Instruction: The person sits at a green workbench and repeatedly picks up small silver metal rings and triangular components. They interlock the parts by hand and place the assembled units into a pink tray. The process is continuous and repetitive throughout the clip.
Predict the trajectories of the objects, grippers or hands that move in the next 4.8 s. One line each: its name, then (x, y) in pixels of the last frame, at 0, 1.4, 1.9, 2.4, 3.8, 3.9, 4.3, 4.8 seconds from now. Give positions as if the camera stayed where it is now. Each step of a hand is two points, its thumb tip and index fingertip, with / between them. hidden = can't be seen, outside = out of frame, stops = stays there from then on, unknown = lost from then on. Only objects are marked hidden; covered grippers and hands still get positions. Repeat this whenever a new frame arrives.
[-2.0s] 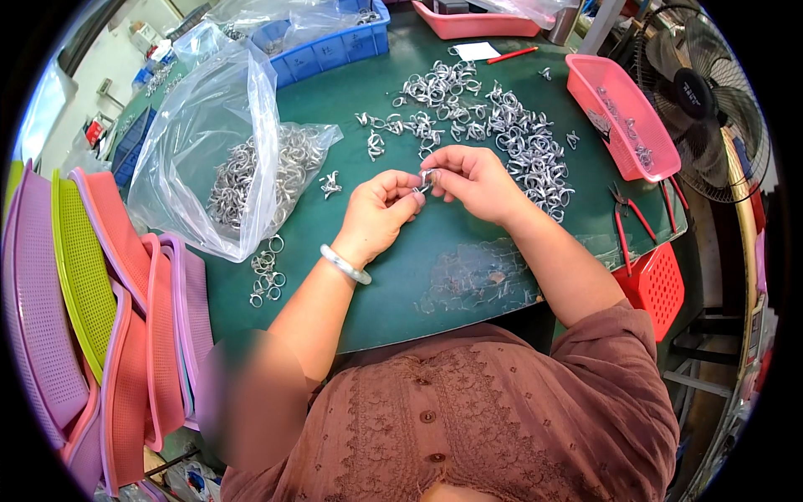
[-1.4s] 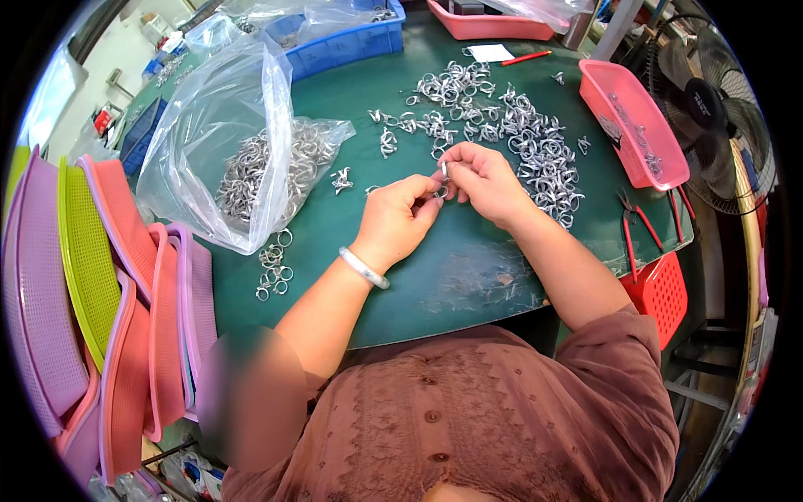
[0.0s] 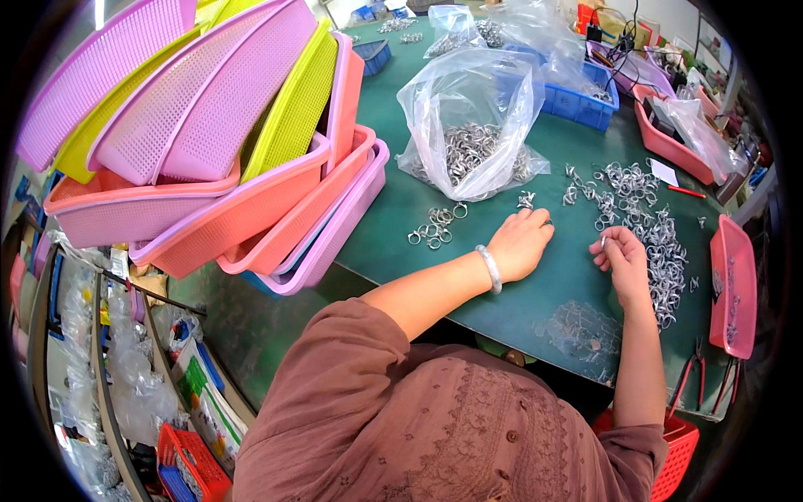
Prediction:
small silver ring: (604, 241) (590, 242) (580, 243) (578, 243) (611, 232) (681, 222) hidden hidden
linked silver rings: hidden hidden hidden hidden hidden (635, 288) (635, 288) (603, 285)
left hand: (540, 244)/(548, 231) (540, 218)/(547, 204) (577, 258)/(581, 243) (569, 257)/(582, 234) (568, 254)/(580, 231) (565, 251)/(574, 236) (569, 256)/(577, 244) (567, 269)/(586, 246)
right hand: (605, 239)/(600, 236) (596, 244)/(592, 236) (593, 245)/(590, 229) (593, 249)/(590, 230) (617, 240)/(616, 229) (683, 234)/(682, 222) (707, 297)/(714, 283) (584, 267)/(594, 233)

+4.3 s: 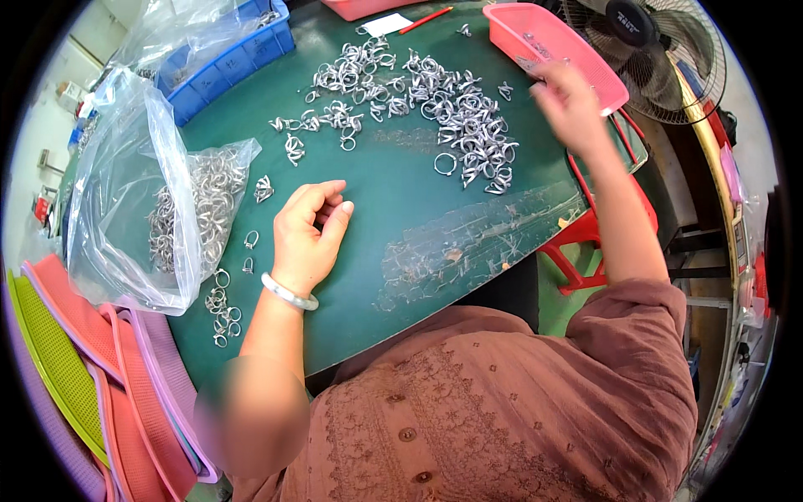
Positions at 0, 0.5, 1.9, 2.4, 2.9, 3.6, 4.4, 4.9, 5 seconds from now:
pile of silver rings: (437, 100) (403, 94) (367, 123) (365, 116) (363, 100) stops
bunch of tangled silver rings: hidden hidden hidden hidden (344, 135) (358, 156) (349, 184) stops
linked silver rings: (445, 163) (403, 208) (363, 244) stops
left hand: (346, 207)/(343, 187) (356, 219)/(352, 181) (363, 225)/(343, 209) (349, 226)/(351, 209) (339, 207)/(335, 195) (343, 197)/(326, 160) (339, 194)/(336, 187) stops
right hand: (536, 91)/(533, 73) (368, 204)/(348, 161) (409, 145)/(404, 130) (353, 140)/(341, 137) (355, 130)/(350, 129) (365, 148)/(354, 149) (354, 171)/(348, 173) stops

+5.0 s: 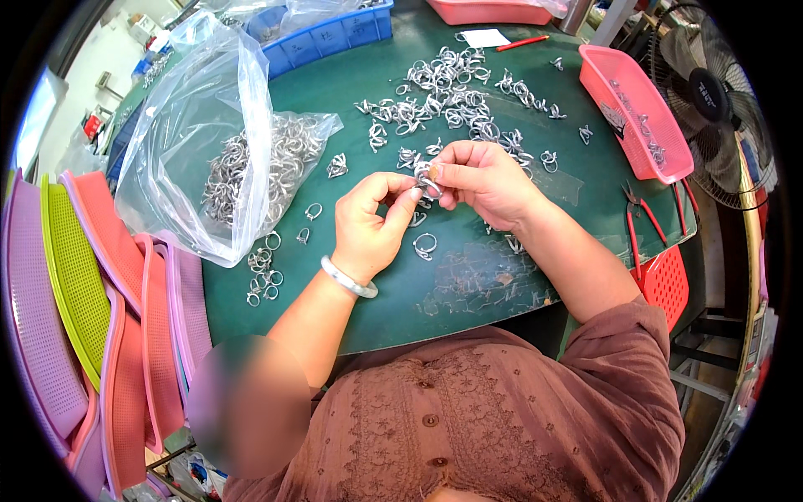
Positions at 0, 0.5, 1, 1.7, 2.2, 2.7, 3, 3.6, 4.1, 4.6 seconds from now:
left hand: (415, 193)/(412, 186) (409, 190)/(406, 183) (401, 182)/(402, 177) (406, 188)/(413, 186) (407, 187)/(412, 181) (420, 196)/(410, 168) (418, 195)/(412, 172) (419, 194)/(408, 183) (399, 183)/(408, 179) (412, 191)/(411, 190)
right hand: (433, 170)/(432, 175) (432, 170)/(429, 175) (432, 176)/(417, 172) (434, 183)/(418, 152) (436, 188)/(428, 178) (435, 174)/(429, 183) (435, 173)/(431, 184) (436, 174)/(429, 181) (433, 175)/(424, 172) (432, 186)/(416, 165)

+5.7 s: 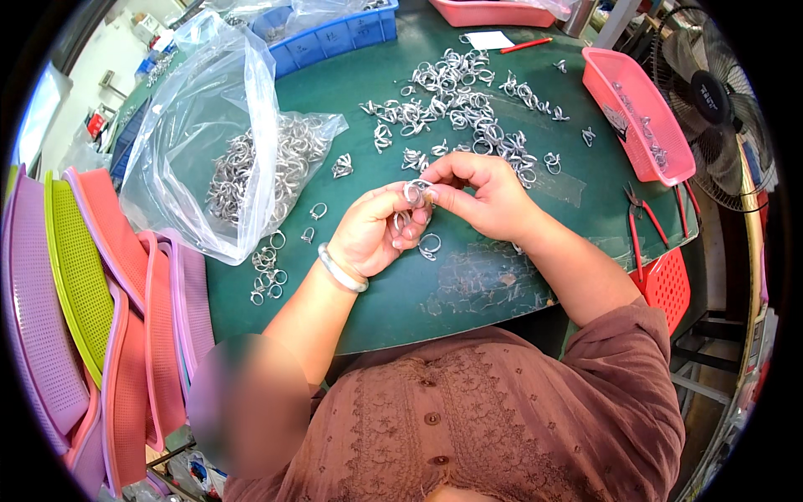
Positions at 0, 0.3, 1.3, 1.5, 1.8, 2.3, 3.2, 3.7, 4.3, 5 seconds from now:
bunch of tangled silver rings: (418, 193) (414, 197) (420, 193) (423, 197) (427, 187) (428, 185) (433, 181) (435, 179) (436, 182) (434, 186)
left hand: (412, 192)/(420, 200) (407, 194)/(417, 201) (406, 188)/(404, 191) (407, 189)/(406, 188) (411, 194)/(416, 192) (425, 200)/(427, 190) stops
right hand: (430, 194)/(424, 186) (425, 204)/(423, 191) (430, 209)/(417, 183) (430, 210)/(421, 185) (430, 200)/(428, 176) (434, 196)/(436, 174) stops

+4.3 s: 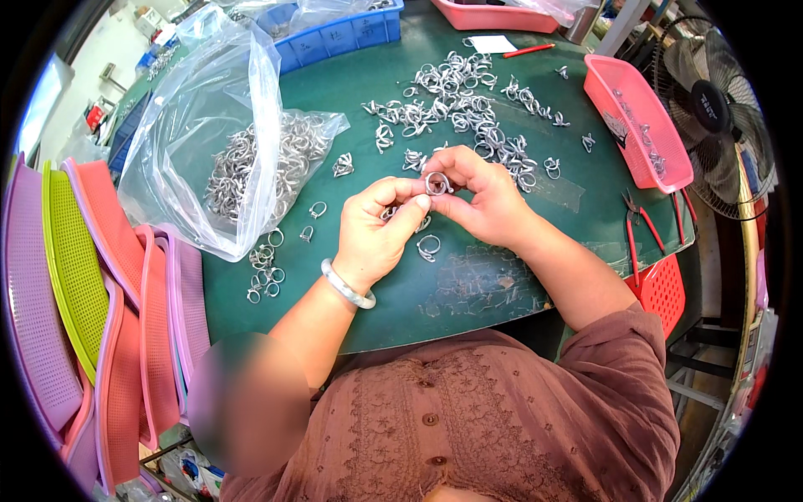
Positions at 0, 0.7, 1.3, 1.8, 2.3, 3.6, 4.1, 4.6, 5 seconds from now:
bunch of tangled silver rings: (437, 183) (435, 187) (433, 191) (433, 191) (434, 184) (405, 187) (417, 202) (425, 192) (399, 181)
left hand: (424, 202)/(430, 191) (420, 199)/(429, 188) (418, 197)/(428, 192) (417, 199)/(427, 193) (425, 202)/(431, 191) (398, 181)/(423, 166) (410, 192)/(436, 185) (406, 179)/(441, 199) (381, 172)/(416, 173)
right hand: (430, 202)/(433, 175) (434, 196)/(434, 173) (431, 197)/(434, 176) (430, 199)/(433, 178) (428, 203)/(423, 175) (438, 194)/(417, 177) (434, 198)/(422, 184) (433, 187)/(426, 185) (449, 181)/(426, 149)

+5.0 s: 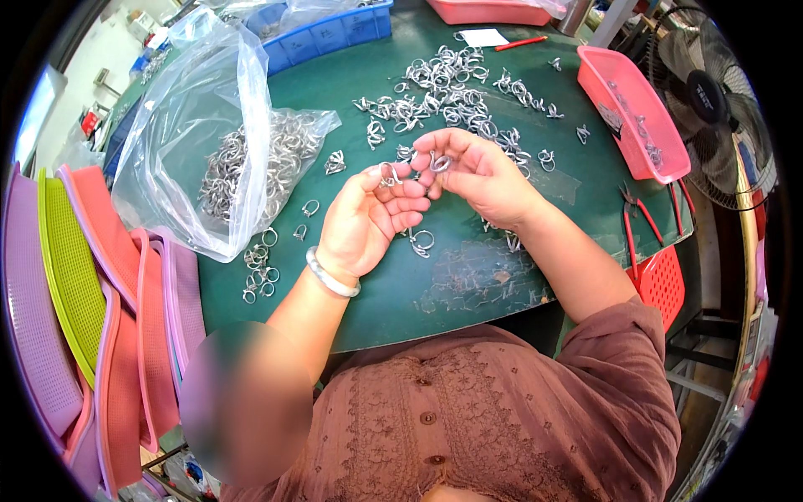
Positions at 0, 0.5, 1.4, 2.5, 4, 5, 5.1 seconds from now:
bunch of tangled silver rings: (390, 177) (386, 203) (383, 225) (376, 211) (377, 195) (378, 209) (377, 209)
linked silver rings: (422, 242) (422, 242) (416, 200) (419, 192) (375, 182) hidden hidden
left hand: (372, 168)/(407, 169) (372, 167)/(402, 171) (399, 180)/(418, 188) (379, 173)/(394, 174) (379, 183)/(384, 169) (402, 193)/(400, 179) (402, 193)/(399, 177)
right hand: (441, 176)/(417, 144) (426, 189)/(423, 163) (435, 213)/(429, 201) (427, 206)/(417, 183) (435, 191)/(428, 177) (445, 208)/(428, 193) (447, 212)/(429, 199)

